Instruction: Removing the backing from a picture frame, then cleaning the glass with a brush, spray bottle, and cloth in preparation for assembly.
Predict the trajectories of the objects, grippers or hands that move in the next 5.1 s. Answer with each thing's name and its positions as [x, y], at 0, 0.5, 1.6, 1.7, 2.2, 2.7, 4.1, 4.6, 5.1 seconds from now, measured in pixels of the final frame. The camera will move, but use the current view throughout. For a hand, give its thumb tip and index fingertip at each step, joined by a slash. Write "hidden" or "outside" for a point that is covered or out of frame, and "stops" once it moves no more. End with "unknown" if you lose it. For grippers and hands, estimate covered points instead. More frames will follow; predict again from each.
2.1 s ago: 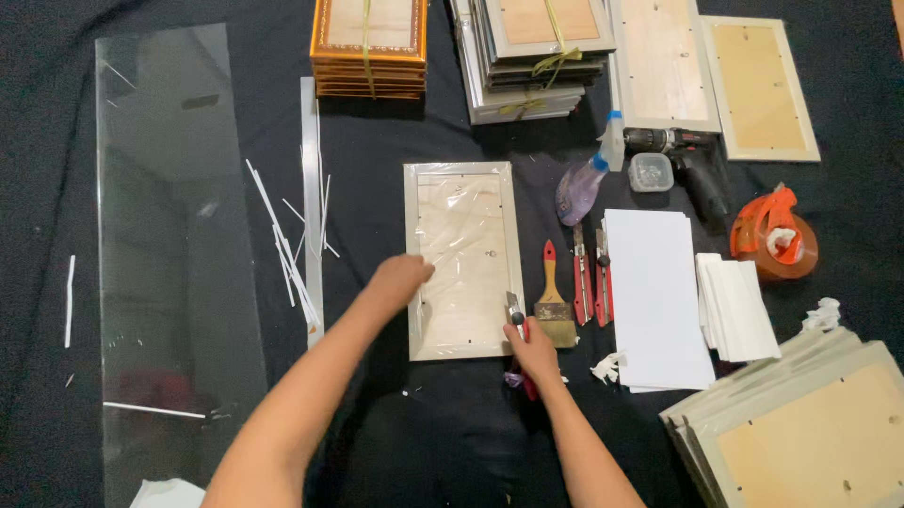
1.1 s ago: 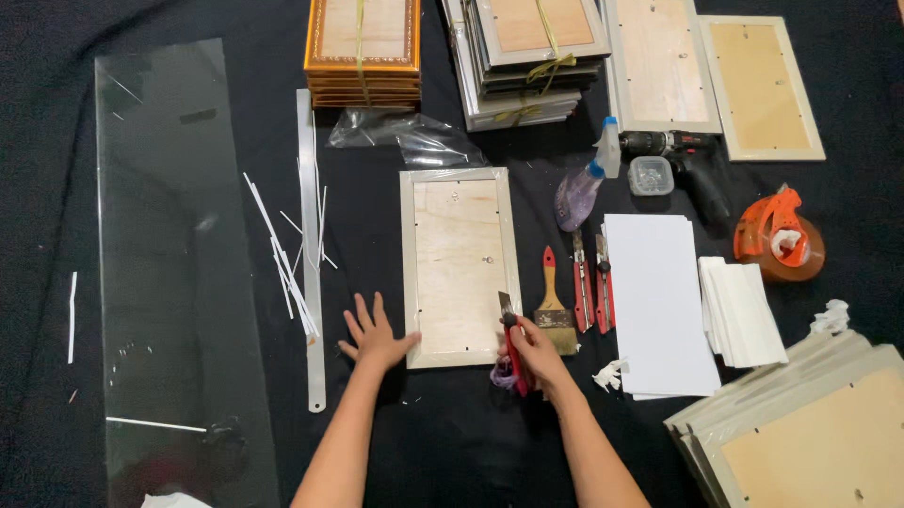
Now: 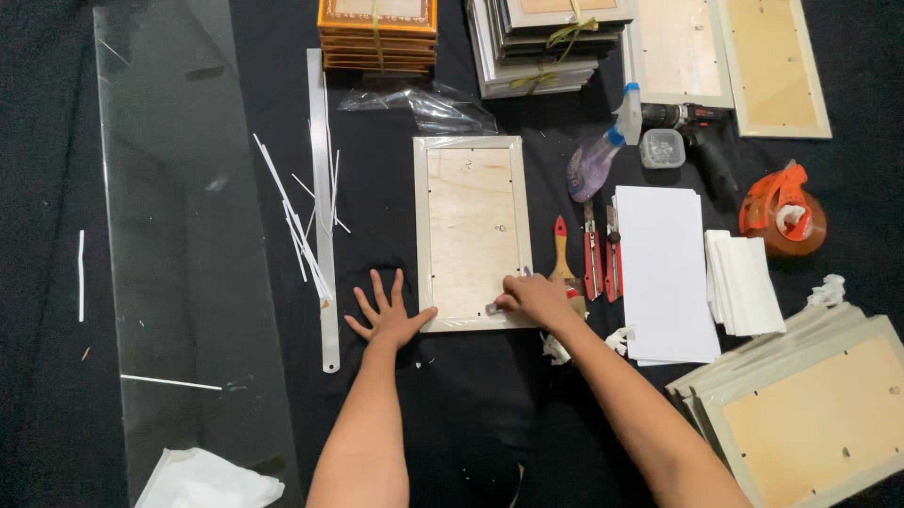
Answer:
red utility knife with purple tassel: [514, 302] [505, 299] [503, 296] [508, 304] [514, 308] [518, 322] [486, 302] [460, 284] [459, 276]
right hand: [498, 296]/[511, 297] [501, 302]/[505, 298] [490, 303]/[491, 295] [495, 314]/[493, 309] [495, 339]/[495, 308] [500, 331]/[493, 319] [483, 308]/[488, 302] [449, 285]/[455, 278] [449, 280]/[454, 273]

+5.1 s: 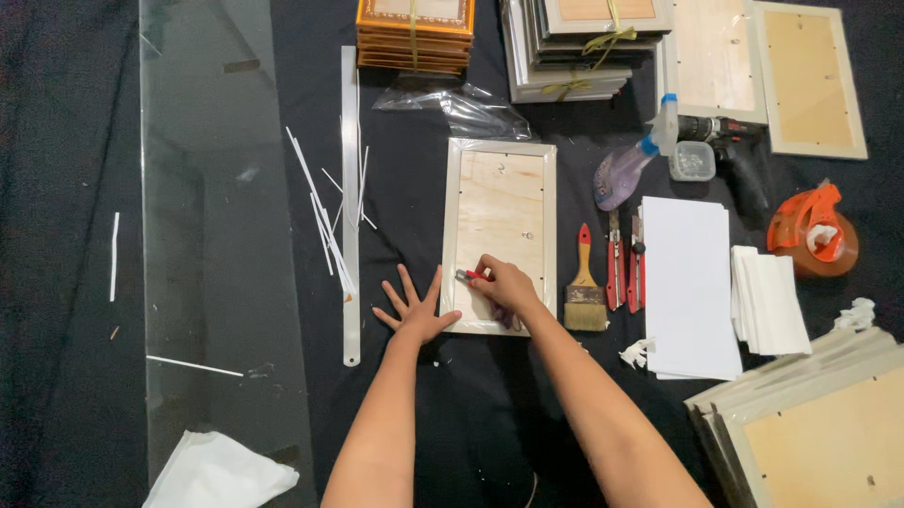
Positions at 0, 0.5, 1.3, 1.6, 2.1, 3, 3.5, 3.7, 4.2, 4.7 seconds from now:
red utility knife with purple tassel: [482, 278] [483, 290] [484, 287] [484, 290] [465, 284] [544, 307] [543, 307] [537, 304] [534, 297] [532, 298]
left hand: [461, 313]/[439, 268] [461, 314]/[440, 268] [463, 313]/[440, 268] [464, 312]/[441, 268] [462, 311]/[439, 266] [455, 276]/[440, 272] [468, 286]/[438, 264] [503, 341]/[509, 295] [492, 329]/[515, 303] [491, 324]/[514, 303]
right hand: [472, 281]/[477, 274] [478, 296]/[471, 279] [477, 295]/[470, 271] [480, 294]/[474, 278] [458, 291]/[462, 277] [546, 308]/[544, 302] [535, 318]/[552, 290] [533, 315]/[543, 296] [523, 300]/[542, 289] [517, 299]/[542, 289]

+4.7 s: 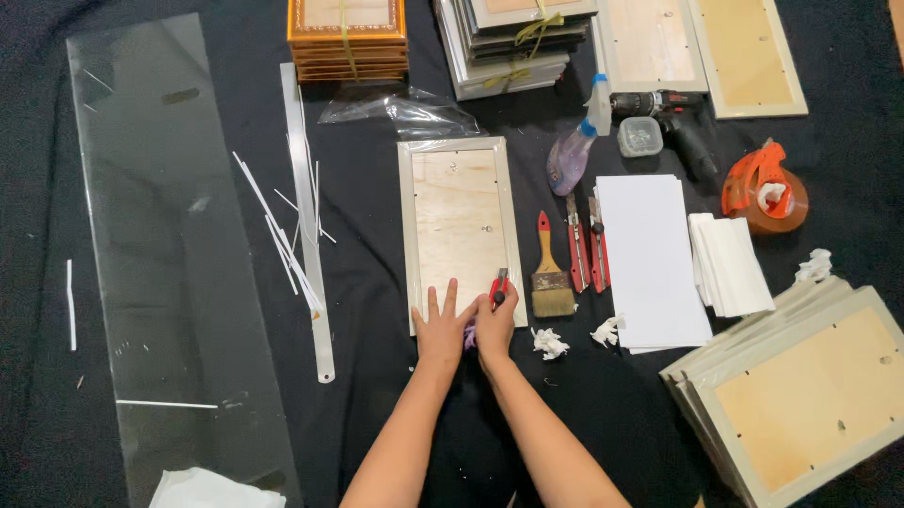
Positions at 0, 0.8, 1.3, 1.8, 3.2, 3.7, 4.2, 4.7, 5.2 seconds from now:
red utility knife with purple tassel: [499, 292] [507, 289] [531, 283] [499, 223] [489, 199] [493, 203] [509, 202] [508, 200] [522, 190]
left hand: [461, 323]/[481, 299] [463, 339]/[483, 300] [464, 337]/[483, 299] [428, 354]/[441, 315] [422, 336]/[438, 311] stops
right hand: [483, 296]/[509, 282] [501, 289]/[511, 284] [540, 277]/[541, 287] [494, 230]/[504, 210] [483, 199]/[492, 186] [489, 210]/[500, 190] [515, 199]/[513, 205] [514, 193]/[515, 203] [524, 183]/[517, 189]

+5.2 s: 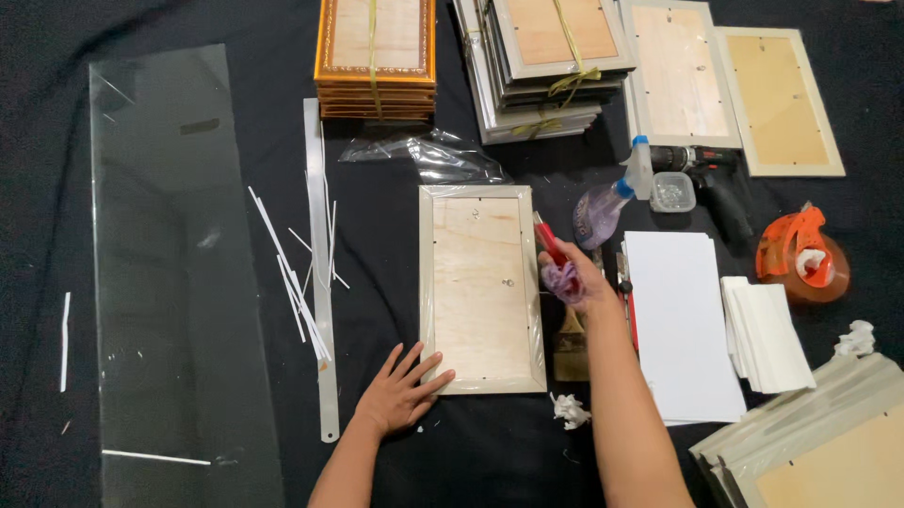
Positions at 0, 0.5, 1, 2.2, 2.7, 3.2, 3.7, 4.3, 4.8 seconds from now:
red utility knife with purple tassel: [551, 246] [504, 218] [505, 213] [510, 199] [512, 197] [505, 187] [510, 186] [463, 245] [455, 245]
right hand: [553, 240]/[545, 244] [503, 221]/[500, 203] [509, 218]/[495, 202] [507, 199]/[510, 193] [504, 195]/[509, 196] [500, 184]/[511, 186] [507, 182]/[512, 183] [463, 251]/[459, 231] [458, 251]/[451, 235]

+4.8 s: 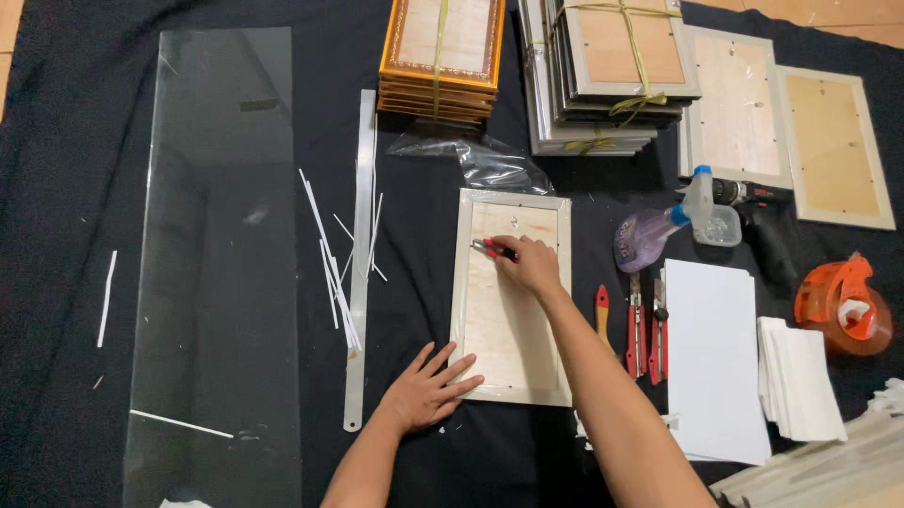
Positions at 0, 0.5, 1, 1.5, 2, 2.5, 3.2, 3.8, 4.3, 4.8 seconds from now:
red utility knife with purple tassel: [496, 250] [492, 254] [495, 256] [476, 258] [451, 260] [501, 257] [496, 253] [472, 252] [456, 251] [518, 272]
left hand: [461, 401]/[483, 378] [462, 401]/[482, 378] [463, 401]/[482, 374] [460, 397]/[482, 374] [460, 397]/[482, 374] [460, 397]/[481, 373] [460, 397]/[481, 372] [459, 397]/[480, 376] [455, 400]/[454, 386] [462, 399]/[484, 378]
right hand: [499, 257]/[492, 239] [487, 259]/[490, 249] [504, 269]/[497, 250] [474, 249]/[477, 254] [453, 261]/[443, 256] [505, 262]/[500, 249] [499, 257]/[495, 247] [461, 262]/[463, 255] [431, 260]/[452, 244] [528, 291]/[525, 271]

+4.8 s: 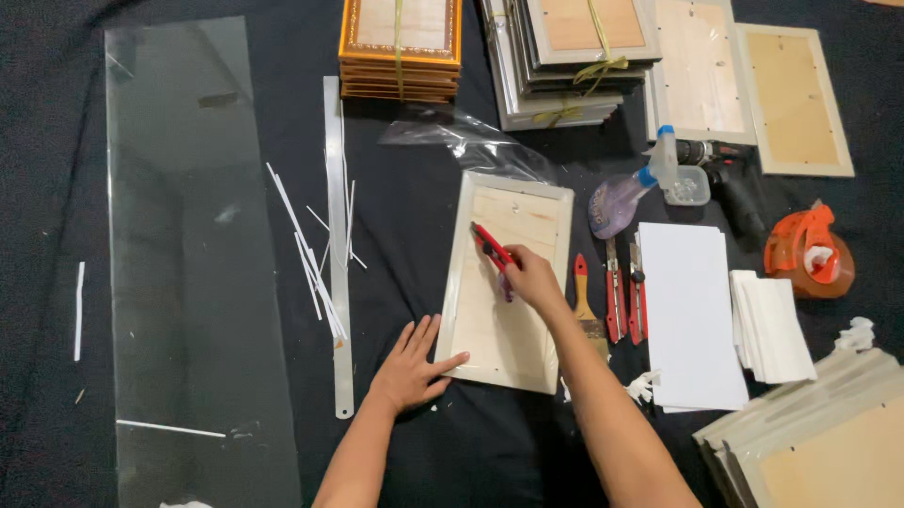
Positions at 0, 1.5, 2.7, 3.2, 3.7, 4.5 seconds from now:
red utility knife with purple tassel: [496, 250] [582, 287] [522, 255] [521, 250] [547, 246] [538, 247]
left hand: [451, 378]/[471, 355] [453, 379]/[457, 337] [453, 382]/[456, 339] [452, 381]/[452, 333] stops
right hand: [507, 268]/[503, 248] [569, 315]/[577, 304] [528, 275]/[535, 269] [527, 272]/[532, 263] [528, 256]/[537, 262] [522, 261]/[536, 263]

